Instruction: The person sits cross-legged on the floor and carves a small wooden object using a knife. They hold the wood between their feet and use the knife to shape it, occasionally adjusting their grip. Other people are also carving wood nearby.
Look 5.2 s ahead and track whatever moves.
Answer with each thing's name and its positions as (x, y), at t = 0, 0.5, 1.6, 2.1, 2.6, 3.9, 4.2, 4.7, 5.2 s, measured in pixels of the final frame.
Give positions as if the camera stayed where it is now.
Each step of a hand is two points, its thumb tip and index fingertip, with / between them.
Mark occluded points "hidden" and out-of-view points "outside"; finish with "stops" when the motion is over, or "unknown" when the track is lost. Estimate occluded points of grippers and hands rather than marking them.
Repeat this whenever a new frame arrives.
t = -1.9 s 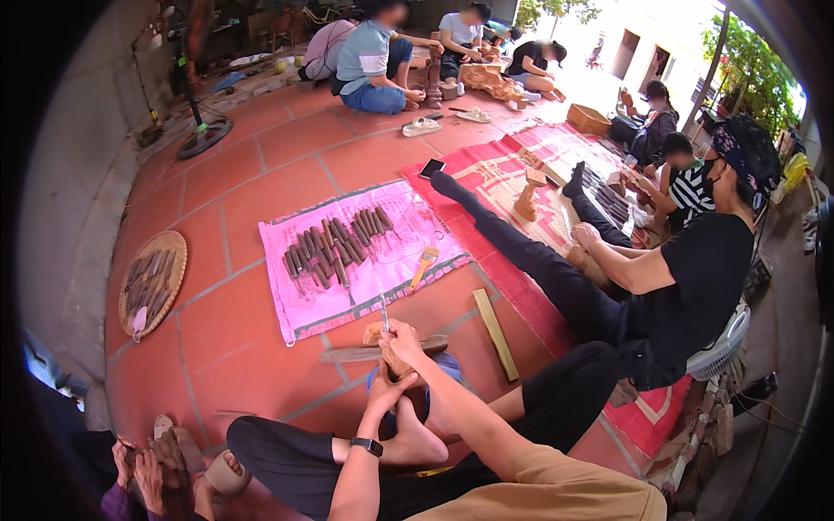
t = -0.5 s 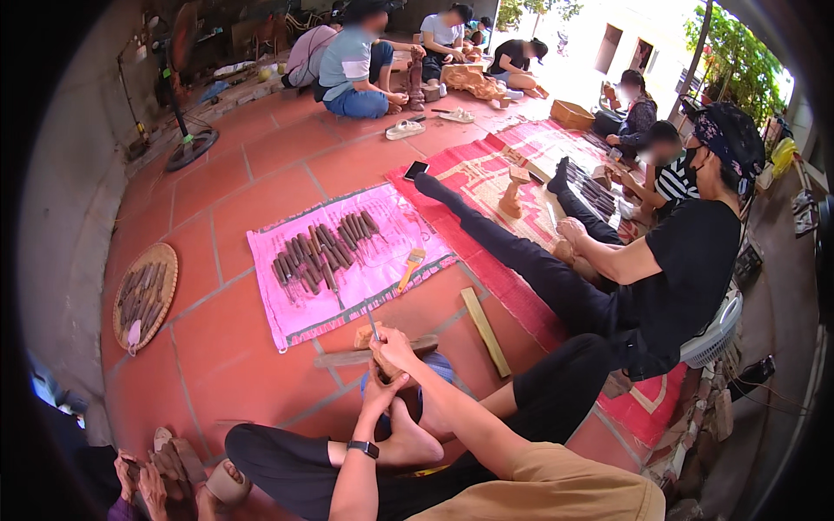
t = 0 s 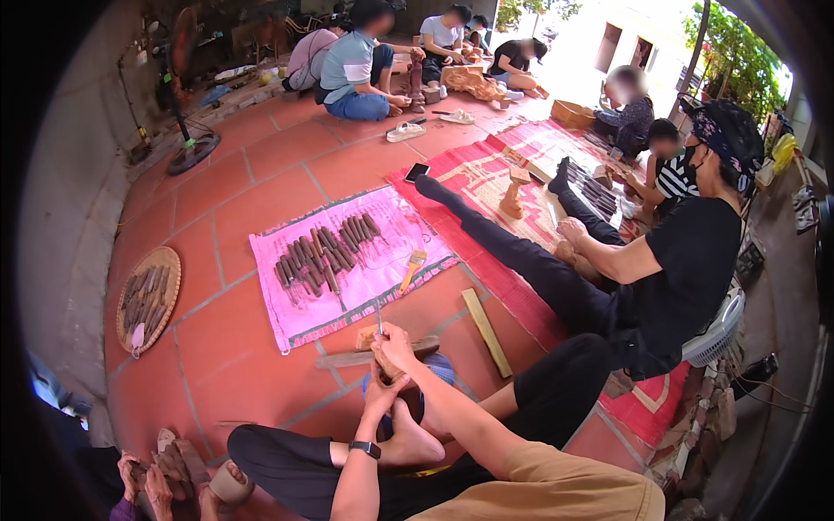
left hand: (409, 378)/(374, 358) (407, 377)/(370, 356) (408, 379)/(373, 354) (409, 378)/(374, 355) (409, 378)/(373, 353) (409, 378)/(385, 366) stops
right hand: (375, 337)/(376, 337) (374, 339)/(376, 338) (378, 338)/(377, 339) (378, 337)/(377, 337) (378, 337)/(377, 339) (380, 334)/(380, 333) (378, 335)/(377, 336) (376, 333)/(377, 334) (377, 355)/(380, 347)

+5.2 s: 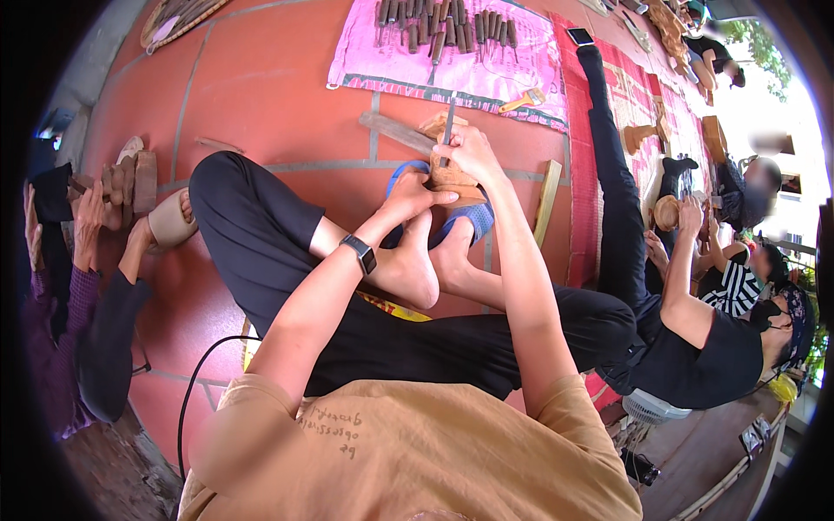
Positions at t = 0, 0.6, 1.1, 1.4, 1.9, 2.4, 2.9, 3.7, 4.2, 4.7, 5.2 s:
metal carving knife: (448, 128) (437, 130) (433, 124) (432, 124) (432, 127) (440, 131) (440, 123) (434, 136) (427, 130) (426, 121) (421, 134)
left hand: (454, 198)/(427, 172) (456, 199)/(424, 176) (454, 200)/(426, 178) (455, 199)/(429, 178) (455, 198)/(429, 179) (451, 198)/(426, 176) (452, 200)/(424, 175) (451, 199)/(430, 183) stops

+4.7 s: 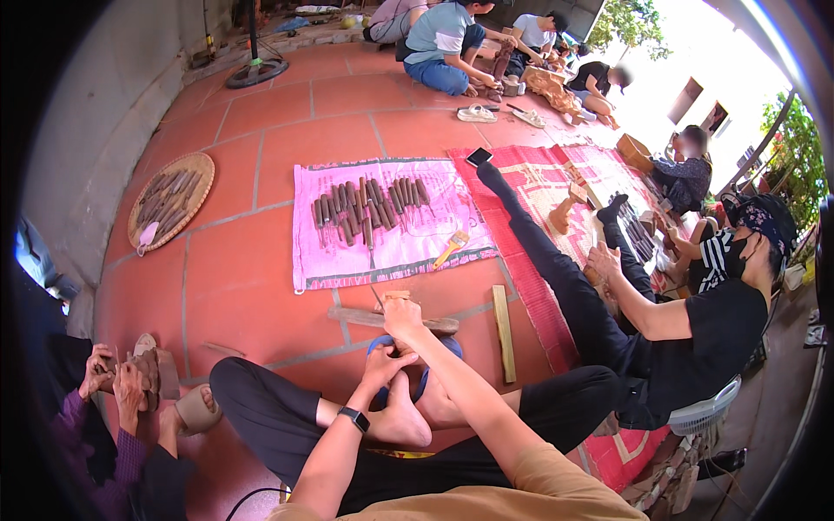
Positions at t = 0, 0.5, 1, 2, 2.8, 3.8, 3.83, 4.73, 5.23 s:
metal carving knife: (379, 301) (379, 312) (386, 301) (393, 297) (410, 270) (395, 305) (396, 306) (388, 305) (382, 306)
right hand: (391, 317)/(391, 314) (389, 319)/(391, 318) (393, 316)/(396, 316) (395, 315)/(400, 314) (391, 279)/(394, 279) (402, 325)/(403, 317) (402, 326)/(403, 318) (395, 321)/(394, 317) (391, 322)/(391, 320)

